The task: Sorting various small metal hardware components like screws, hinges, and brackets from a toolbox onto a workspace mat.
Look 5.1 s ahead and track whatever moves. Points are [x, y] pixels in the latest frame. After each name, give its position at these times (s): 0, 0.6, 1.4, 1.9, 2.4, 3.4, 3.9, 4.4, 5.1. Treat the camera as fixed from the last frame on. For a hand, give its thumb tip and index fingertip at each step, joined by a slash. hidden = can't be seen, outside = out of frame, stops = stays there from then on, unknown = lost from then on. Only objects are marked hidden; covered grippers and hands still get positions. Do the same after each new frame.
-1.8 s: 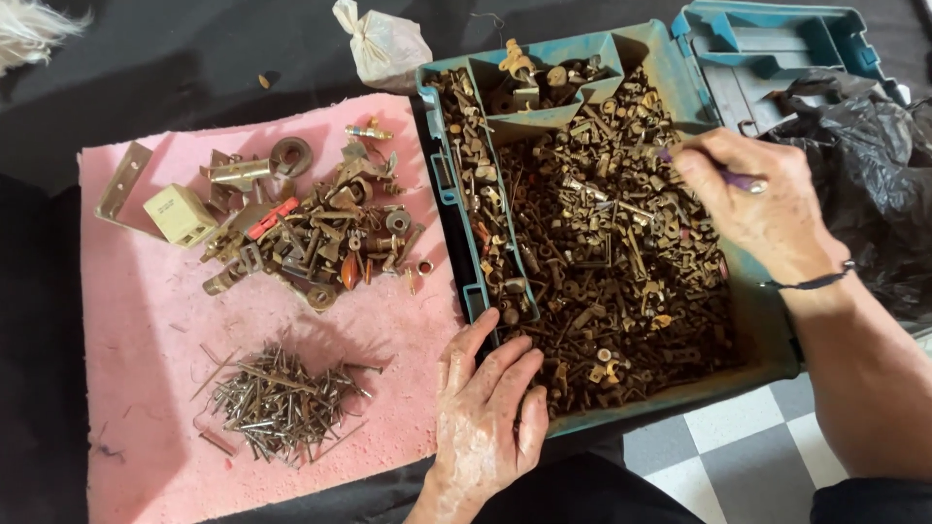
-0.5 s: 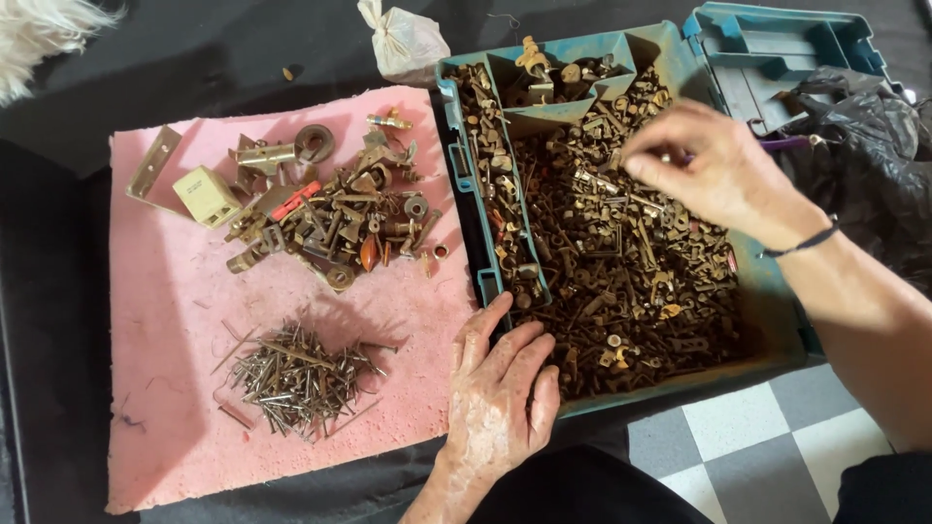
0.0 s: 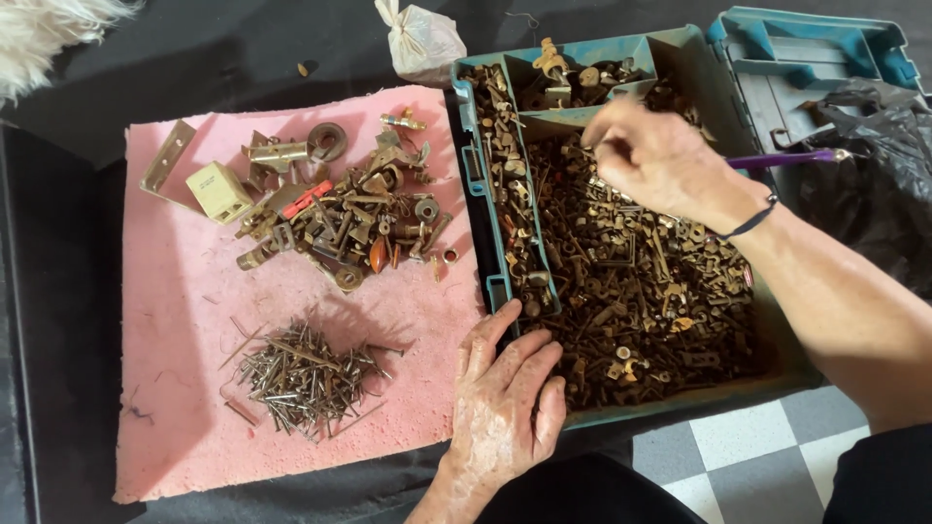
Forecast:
left hand: [560, 377]/[558, 349] [562, 372]/[561, 344] [560, 372]/[560, 346] [553, 372]/[547, 355] [546, 381]/[542, 360] [559, 383]/[559, 360] [561, 384]/[560, 358] stops
right hand: [603, 157]/[595, 158] [614, 187]/[613, 177] [595, 184]/[605, 187] [610, 141]/[619, 133] [555, 178]/[551, 163] [635, 124]/[628, 118] [585, 173]/[595, 143] [586, 168]/[593, 154] [564, 161]/[562, 147]

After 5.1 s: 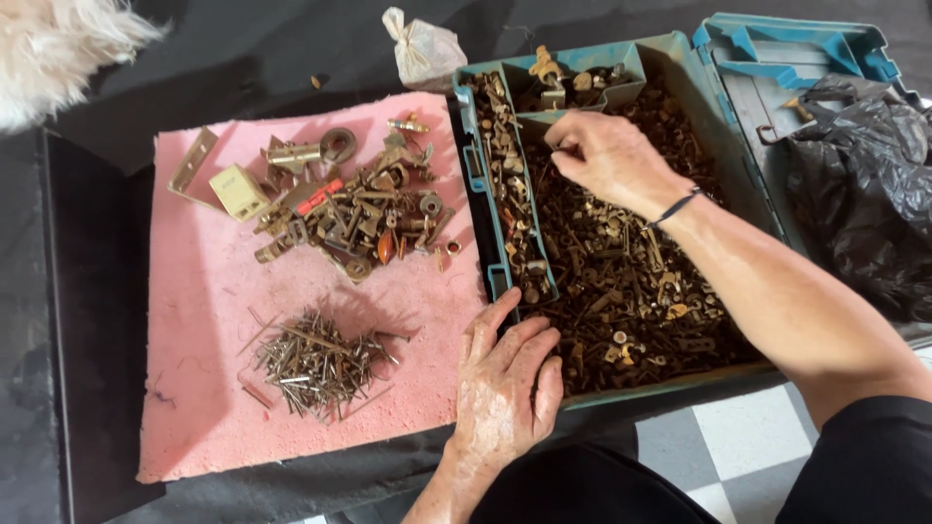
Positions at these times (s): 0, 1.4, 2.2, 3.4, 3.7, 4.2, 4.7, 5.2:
purple pen-like tool: hidden hidden hidden hidden hidden [697, 198] [713, 156] [695, 121]
right hand: [555, 160]/[554, 147] [578, 197]/[575, 193] [586, 185]/[580, 174] [359, 318]/[356, 304] [456, 290]/[439, 279] [732, 241]/[737, 212] [748, 150]/[749, 132] [688, 108]/[676, 140]

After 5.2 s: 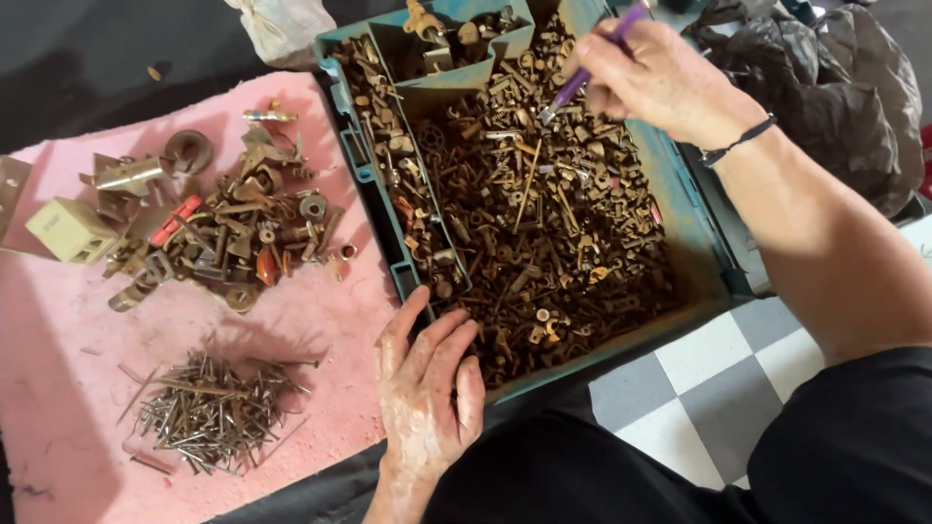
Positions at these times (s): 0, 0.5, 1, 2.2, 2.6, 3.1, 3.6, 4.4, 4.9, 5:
purple pen-like tool: [590, 65] [664, 58] [689, 131] [630, 112] [674, 225] [652, 66] [627, 142] [676, 118] [650, 195] [659, 208]
right hand: [580, 51]/[575, 89] [625, 61]/[623, 79] [659, 118]/[655, 141] [599, 106]/[606, 126] [642, 207]/[643, 218] [612, 62]/[597, 67] [596, 134]/[597, 143] [633, 126]/[614, 115] [617, 176]/[617, 182] [631, 202]/[625, 203]

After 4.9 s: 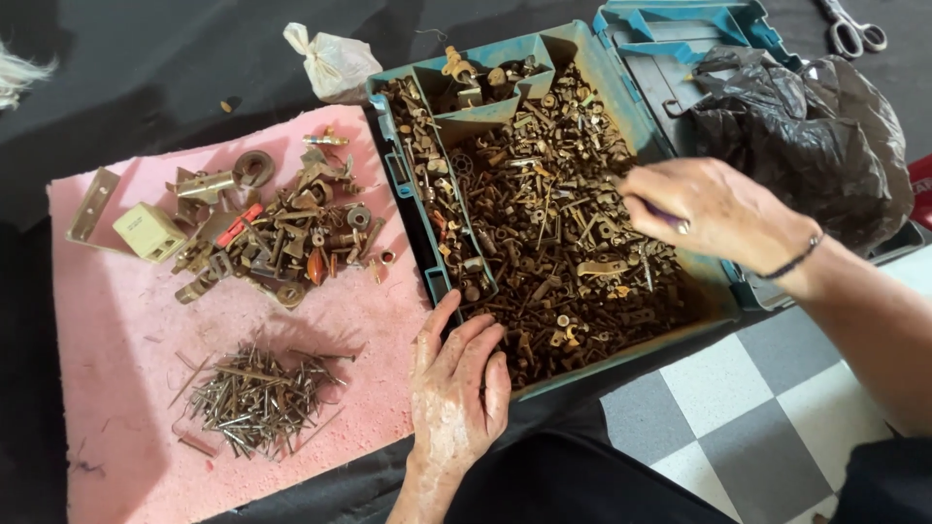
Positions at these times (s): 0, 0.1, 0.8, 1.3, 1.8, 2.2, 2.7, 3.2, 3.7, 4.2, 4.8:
purple pen-like tool: [663, 215] [670, 226] [653, 122] [603, 54] [598, 41] [599, 79] [611, 88] [613, 93] [606, 129] [605, 145] [588, 169]
right hand: [632, 198]/[631, 204] [645, 221]/[640, 222] [623, 126]/[608, 119] [579, 67]/[578, 73] [579, 61]/[576, 73] [580, 88]/[589, 102] [594, 97]/[587, 116] [605, 99]/[590, 119] [586, 148]/[570, 133] [585, 157]/[561, 136] [572, 179]/[554, 142]

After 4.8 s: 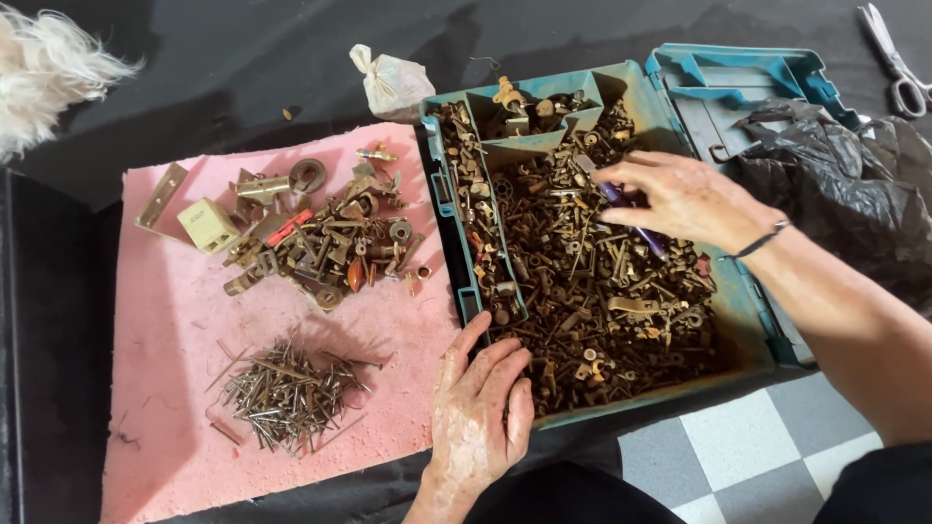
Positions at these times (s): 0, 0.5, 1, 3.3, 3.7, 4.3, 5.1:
thin rusty nail: hidden hidden [612, 108] [305, 321] stops
left hand: [524, 377]/[525, 353] [523, 377]/[524, 353] [520, 378]/[521, 354] [516, 340]/[511, 329] [523, 378]/[526, 348] [502, 329]/[487, 320] [544, 392]/[544, 376]
right hand: [610, 217]/[595, 179] [616, 155]/[621, 146] [563, 168]/[582, 160] [509, 315]/[478, 292] [509, 310]/[478, 289] [503, 342]/[480, 325] [658, 203]/[640, 189]

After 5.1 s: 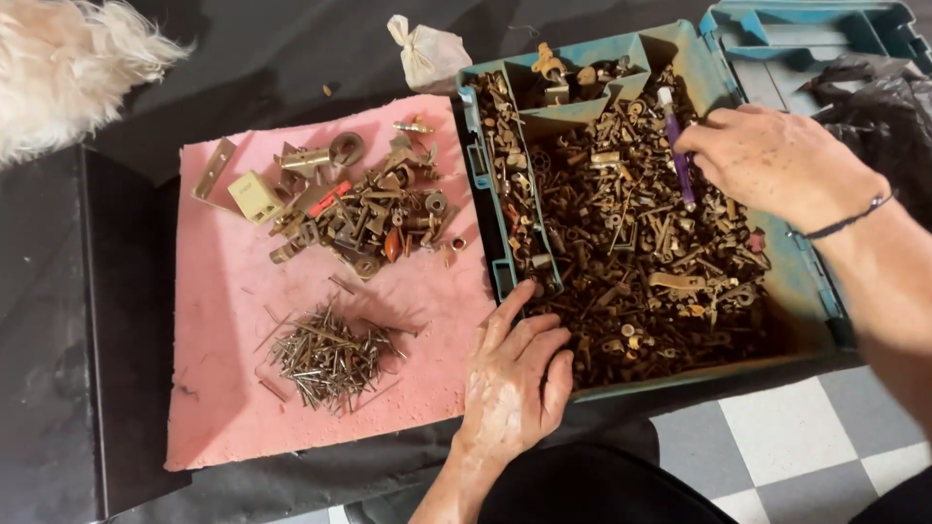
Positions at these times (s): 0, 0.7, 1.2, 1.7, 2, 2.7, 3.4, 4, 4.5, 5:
small metal fitting with round tab: hidden hidden [510, 157] [501, 150] [509, 143] [319, 226] [318, 273] stops
left hand: [568, 350]/[569, 337] [564, 349]/[566, 345] [556, 349]/[558, 351] [551, 348]/[552, 353] [550, 350]/[551, 353] [541, 357]/[543, 352] [550, 351]/[553, 348] stops
right hand: [697, 166]/[677, 152] [666, 155]/[647, 145] [516, 167]/[516, 146] [509, 140]/[507, 127] [517, 133]/[505, 122] [328, 225]/[322, 210] outside [545, 77]/[559, 55] [543, 71]/[550, 53] [546, 71]/[538, 33]

